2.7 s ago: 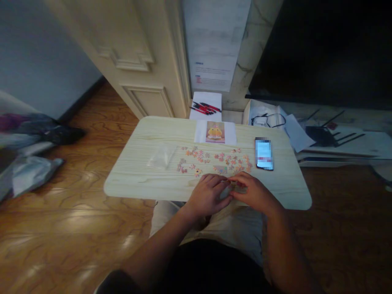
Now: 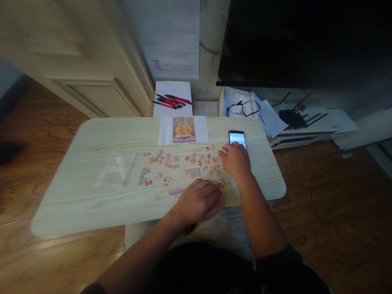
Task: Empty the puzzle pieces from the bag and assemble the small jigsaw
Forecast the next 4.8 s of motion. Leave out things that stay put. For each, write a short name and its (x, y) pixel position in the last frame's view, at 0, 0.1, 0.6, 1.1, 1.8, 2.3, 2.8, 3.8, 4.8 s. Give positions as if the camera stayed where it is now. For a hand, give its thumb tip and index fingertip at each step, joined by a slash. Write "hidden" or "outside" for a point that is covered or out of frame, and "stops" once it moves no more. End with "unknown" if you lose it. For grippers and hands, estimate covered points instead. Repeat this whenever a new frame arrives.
yellow joined puzzle section: (222, 184) (222, 184) (222, 184) (222, 184) (218, 184) (220, 183) (216, 182) (214, 185) (212, 185)
small pink-orange puzzle piece: (220, 154) (218, 153) (218, 165) (211, 173) (211, 174) (218, 178) (222, 180) (208, 180) (217, 183)
left hand: (218, 202)/(222, 197) (221, 210)/(225, 205) (222, 209)/(225, 201) (222, 208)/(224, 201) (222, 207)/(223, 200) (222, 206)/(223, 199) (211, 202)/(212, 190) (204, 203)/(205, 190) (207, 206)/(208, 195)
right hand: (220, 151)/(222, 150) (218, 151)/(221, 150) (223, 166)/(217, 166) (218, 175)/(211, 177) (219, 177)/(211, 176) (222, 177)/(221, 181) (225, 185)/(221, 184) (219, 183)/(207, 180) (220, 187)/(218, 185)

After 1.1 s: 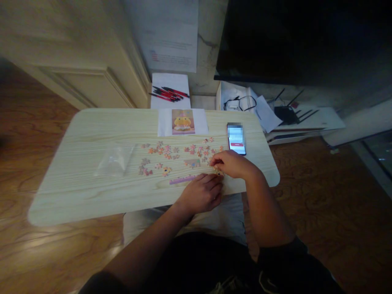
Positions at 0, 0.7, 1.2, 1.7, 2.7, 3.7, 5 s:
yellow joined puzzle section: (218, 172) (217, 173) (219, 173) (215, 172) (213, 175) (211, 175) (209, 173)
small pink-orange puzzle piece: (210, 163) (210, 164) (217, 168) (220, 170) (208, 170) (216, 173) (222, 169)
left hand: (221, 195)/(223, 189) (221, 195)/(222, 189) (221, 194)/(222, 187) (210, 190)/(211, 180) (204, 191)/(205, 179) (207, 194)/(208, 183) (207, 192)/(211, 180)
right hand: (217, 165)/(211, 167) (217, 167)/(210, 166) (221, 168)/(220, 171) (223, 175)/(219, 173) (218, 173)/(206, 170) (219, 176)/(216, 175) (225, 172)/(221, 170)

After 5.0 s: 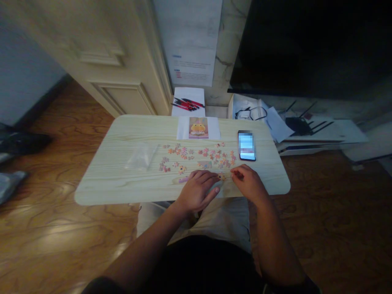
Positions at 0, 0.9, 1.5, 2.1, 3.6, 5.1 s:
yellow joined puzzle section: (220, 176) (220, 176) (216, 175) (208, 176) (211, 174) (208, 172)
small pink-orange puzzle piece: (232, 171) (223, 161) hidden hidden hidden hidden
left hand: (218, 190)/(221, 180) (211, 199)/(215, 184) (200, 190)/(203, 180) (202, 179)/(208, 167) (207, 185)/(212, 181) (183, 155)/(183, 150)
right hand: (235, 175)/(231, 172) (229, 166)/(220, 162) (219, 178)/(218, 171) (211, 179)/(209, 173) (231, 169)/(227, 167) (221, 173)/(217, 171)

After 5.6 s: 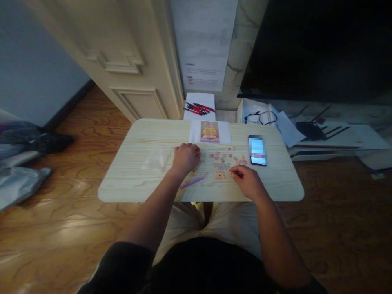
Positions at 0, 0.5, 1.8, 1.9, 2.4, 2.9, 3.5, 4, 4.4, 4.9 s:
small pink puzzle piece: (200, 154) (207, 155) (235, 183) (237, 184) hidden hidden hidden (235, 176) stops
left hand: (199, 153)/(198, 153) (207, 157)/(206, 154) (234, 186)/(234, 185) (235, 190)/(238, 190) (233, 187)/(233, 185) (220, 187)/(219, 180) (196, 181)/(197, 179) (231, 201)/(235, 192) (232, 198)/(236, 187) (235, 200)/(238, 180)
right hand: (234, 174)/(230, 172) (215, 164)/(212, 160) (238, 177)/(238, 174) (241, 178)/(239, 176) (238, 173)/(235, 170) (232, 169)/(227, 166) (199, 164)/(196, 164) (243, 174)/(241, 173) (243, 175)/(241, 173) (243, 175)/(239, 175)

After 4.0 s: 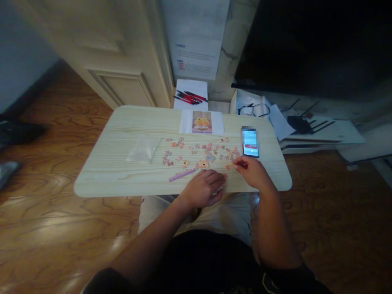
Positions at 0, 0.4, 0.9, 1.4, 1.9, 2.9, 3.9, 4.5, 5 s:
left hand: (222, 192)/(227, 183) (224, 190)/(228, 179) (226, 191)/(230, 172) (226, 191)/(230, 171) (227, 191)/(231, 172) (224, 189)/(226, 177) (224, 188)/(227, 170) stops
right hand: (235, 166)/(234, 164) (235, 166)/(233, 165) (235, 167)/(231, 167) (232, 166)/(231, 166) (231, 166)/(232, 167) (233, 168)/(231, 164) (227, 166)/(224, 165) (228, 167)/(229, 165) (227, 166)/(225, 164)

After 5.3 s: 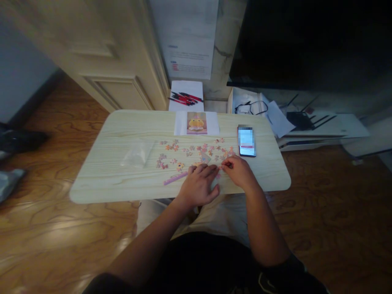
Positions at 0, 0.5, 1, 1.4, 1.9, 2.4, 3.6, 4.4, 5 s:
small pink puzzle piece: (220, 167) (218, 168) (217, 172) (215, 176) (215, 176) hidden hidden hidden hidden
small lilac puzzle piece: hidden hidden hidden hidden hidden hidden (152, 163) (174, 170) (208, 176)
left hand: (219, 188)/(221, 171) (216, 178)/(218, 168) (212, 187)/(213, 178) (199, 186)/(200, 178) (210, 187)/(213, 180) (222, 187)/(226, 179) (151, 173)/(149, 164) (172, 179)/(173, 172) (204, 182)/(206, 177)
right hand: (224, 167)/(222, 166) (223, 172)/(220, 167) (222, 169)/(218, 168) (216, 159)/(212, 158) (233, 148)/(231, 146) (237, 162)/(234, 157) (174, 161)/(172, 162) (179, 171)/(175, 170) (212, 176)/(209, 176)

